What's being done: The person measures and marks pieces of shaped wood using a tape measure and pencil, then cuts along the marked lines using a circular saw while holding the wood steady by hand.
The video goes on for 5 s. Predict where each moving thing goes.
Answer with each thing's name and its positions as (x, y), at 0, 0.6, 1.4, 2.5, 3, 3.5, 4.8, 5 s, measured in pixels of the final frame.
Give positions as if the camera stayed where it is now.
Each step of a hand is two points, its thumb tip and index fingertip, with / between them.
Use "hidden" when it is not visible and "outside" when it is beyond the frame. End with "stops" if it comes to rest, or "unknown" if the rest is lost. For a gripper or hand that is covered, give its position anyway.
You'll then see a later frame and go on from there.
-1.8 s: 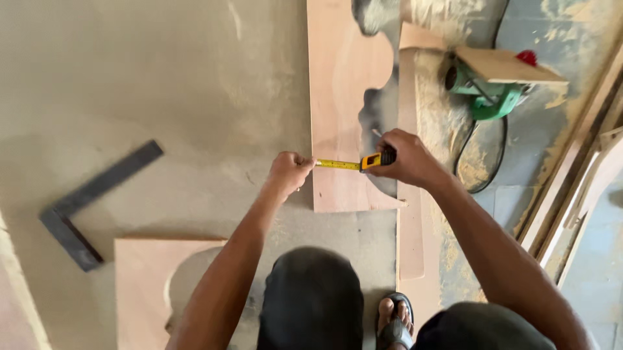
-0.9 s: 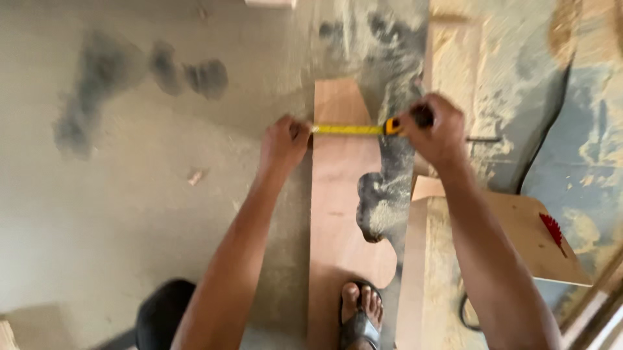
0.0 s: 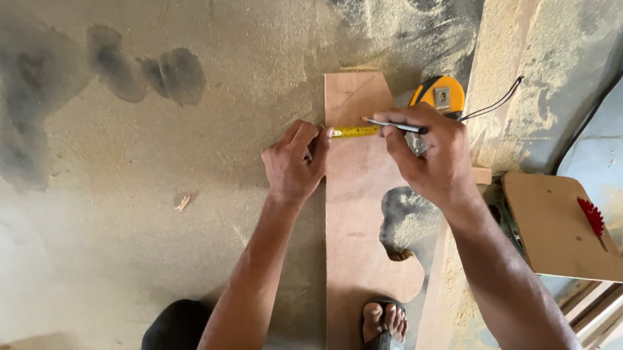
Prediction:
yellow and black tape measure: (439, 98) (435, 99) (438, 100) (497, 348) outside outside stops
dark pencil: (394, 124) (397, 130) (401, 131) hidden hidden outside stops
shaped plywood piece: (358, 222) (358, 222) (358, 222) (358, 222) (358, 222) (358, 222) (387, 297) (410, 332)
long straight brown board: (429, 257) (429, 257) (429, 257) (429, 257) (429, 257) (421, 218) (473, 270) (489, 255)
left hand: (328, 129)/(318, 142) (326, 129)/(318, 142) (329, 127)/(319, 142) (313, 242)/(297, 209) outside outside/(298, 346) (366, 320)/(339, 299) (381, 326)/(357, 305)
right hand: (386, 128)/(380, 115) (390, 126)/(384, 117) (393, 127)/(387, 119) (462, 292)/(511, 276) outside (405, 321)/(432, 316) outside outside

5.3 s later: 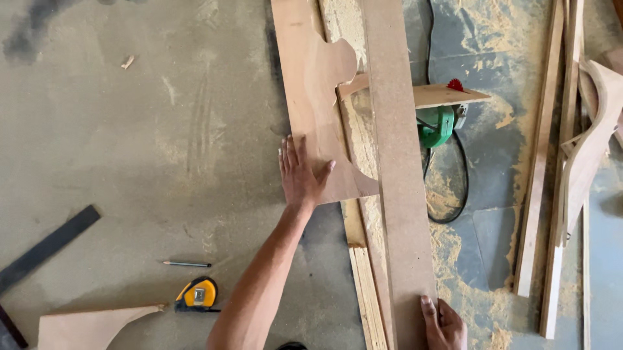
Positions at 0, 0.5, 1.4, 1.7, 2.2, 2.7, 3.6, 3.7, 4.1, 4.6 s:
shaped plywood piece: (310, 73) (323, 62) (326, 105) stops
long straight brown board: (396, 136) (375, 118) (332, 127) (309, 117) (299, 120) stops
left hand: (333, 164)/(300, 136) (343, 148)/(310, 122) (319, 141)/(307, 126) (305, 142)/(284, 119) (300, 131)/(293, 128) stops
right hand: (426, 298)/(426, 310) (418, 292)/(414, 297) (372, 271)/(374, 284) (345, 250)/(357, 232) (335, 226)/(342, 209) (335, 219)/(342, 202) (335, 218)/(340, 197) (336, 218)/(341, 198) (336, 218)/(341, 197) (338, 226)/(341, 210)

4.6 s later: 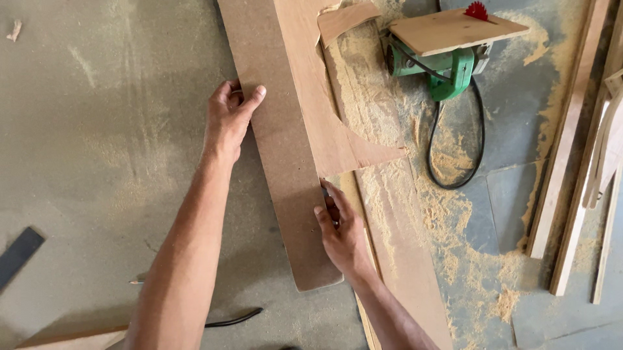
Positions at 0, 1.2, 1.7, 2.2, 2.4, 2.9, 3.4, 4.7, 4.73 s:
long straight brown board: (268, 78) (268, 80) (269, 76) (244, 31) outside (275, 24) stops
green circular saw with plywood base: (447, 51) (447, 51) (447, 51) (447, 51) (447, 51) (447, 51) (447, 51) outside outside
left hand: (264, 90)/(250, 85) (265, 91)/(252, 88) (266, 88)/(253, 86) (275, 32)/outside (278, 35)/(262, 5) (279, 28)/outside outside (288, 80)/outside (288, 79)/outside
right hand: (321, 217)/(326, 193) (322, 211)/(325, 185) (327, 211)/(328, 182) (322, 214)/(338, 221) (331, 231)/(350, 237) (339, 113)/(346, 134) (504, 75)/(490, 88) outside outside

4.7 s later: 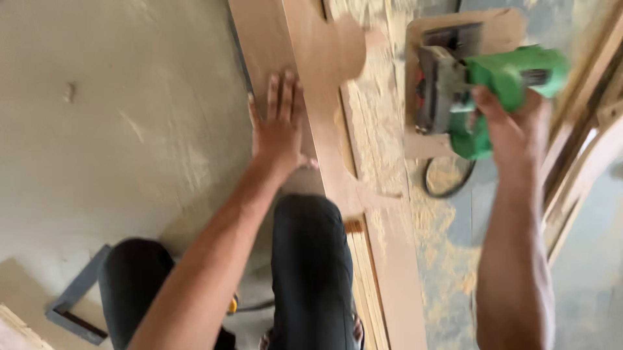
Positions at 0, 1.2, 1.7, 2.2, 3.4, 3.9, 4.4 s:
green circular saw with plywood base: (474, 87) (403, 235) (405, 231) (406, 224) (393, 171) (380, 132) (371, 102)
left hand: (314, 172)/(294, 85) (323, 148)/(303, 59) (323, 146)/(301, 74) (324, 147)/(301, 72) (305, 136)/(302, 72) (317, 156)/(300, 76) (317, 159)/(301, 74)
right hand: (479, 93)/(489, 80) (398, 265)/(405, 263) (402, 258)/(407, 259) (401, 250)/(406, 249) (387, 188)/(393, 191) (372, 144)/(376, 151) (361, 104)/(369, 118)

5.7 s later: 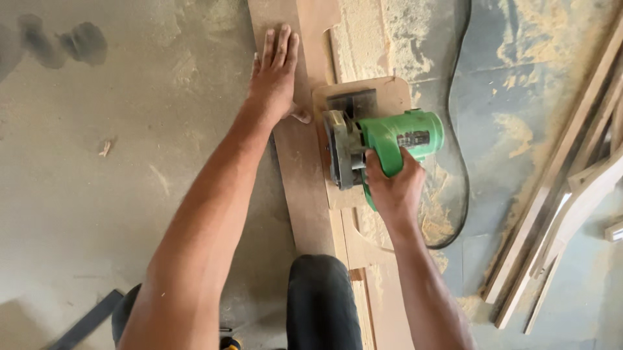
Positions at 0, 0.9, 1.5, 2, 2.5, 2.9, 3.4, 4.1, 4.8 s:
shaped plywood piece: (319, 63) (319, 63) (319, 63) (319, 63) (319, 63) (319, 63) (319, 63) (319, 63) (345, 95)
long straight brown board: (297, 151) (297, 151) (297, 151) (297, 151) (297, 151) (297, 151) (297, 151) (307, 222) outside
green circular saw with plywood base: (379, 143) (358, 49) outside outside (386, 3) (430, 56) (472, 86) (490, 92) (490, 92)
left hand: (305, 124)/(293, 36) (308, 124)/(296, 34) (311, 126)/(294, 35) (311, 125)/(294, 34) (308, 119)/(290, 30) (310, 121)/(292, 31) (331, 148)/(313, 116) (316, 126)/(288, 98) (211, 271)/(199, 271)
right hand: (370, 154)/(373, 162) (359, 51)/(363, 71) outside outside outside (472, 75)/(457, 76) (475, 117)/(469, 109) (312, 255)/(342, 231) (341, 228)/(361, 213)

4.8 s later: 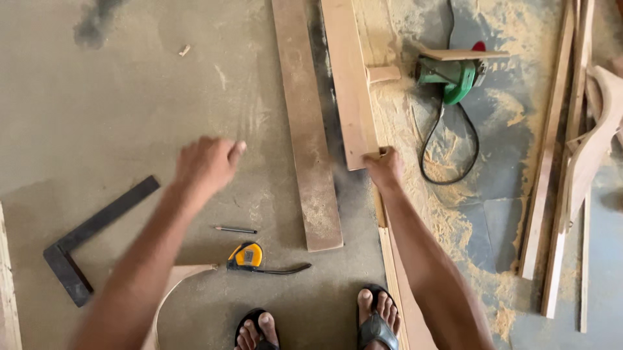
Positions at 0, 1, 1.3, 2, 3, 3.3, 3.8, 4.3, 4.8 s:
shaped plywood piece: (348, 68) (345, 53) (351, 37) (355, 50) (367, 37) (360, 40) (292, 91) (36, 232) outside
left hand: (244, 143)/(230, 159) (344, 133)/(366, 142) (346, 99)/(369, 122) (335, 94)/(360, 119) (392, 107)/(366, 85) (366, 97)/(353, 77) (306, 174)/(266, 157) (146, 322)/(103, 310) outside
right hand: (360, 156)/(376, 151) (355, 126)/(376, 122) (359, 87)/(383, 74) (349, 85)/(365, 80) (394, 93)/(374, 102) (395, 108)/(368, 124) (282, 234)/(289, 211) (279, 222)/(274, 209) (293, 207)/(288, 205)

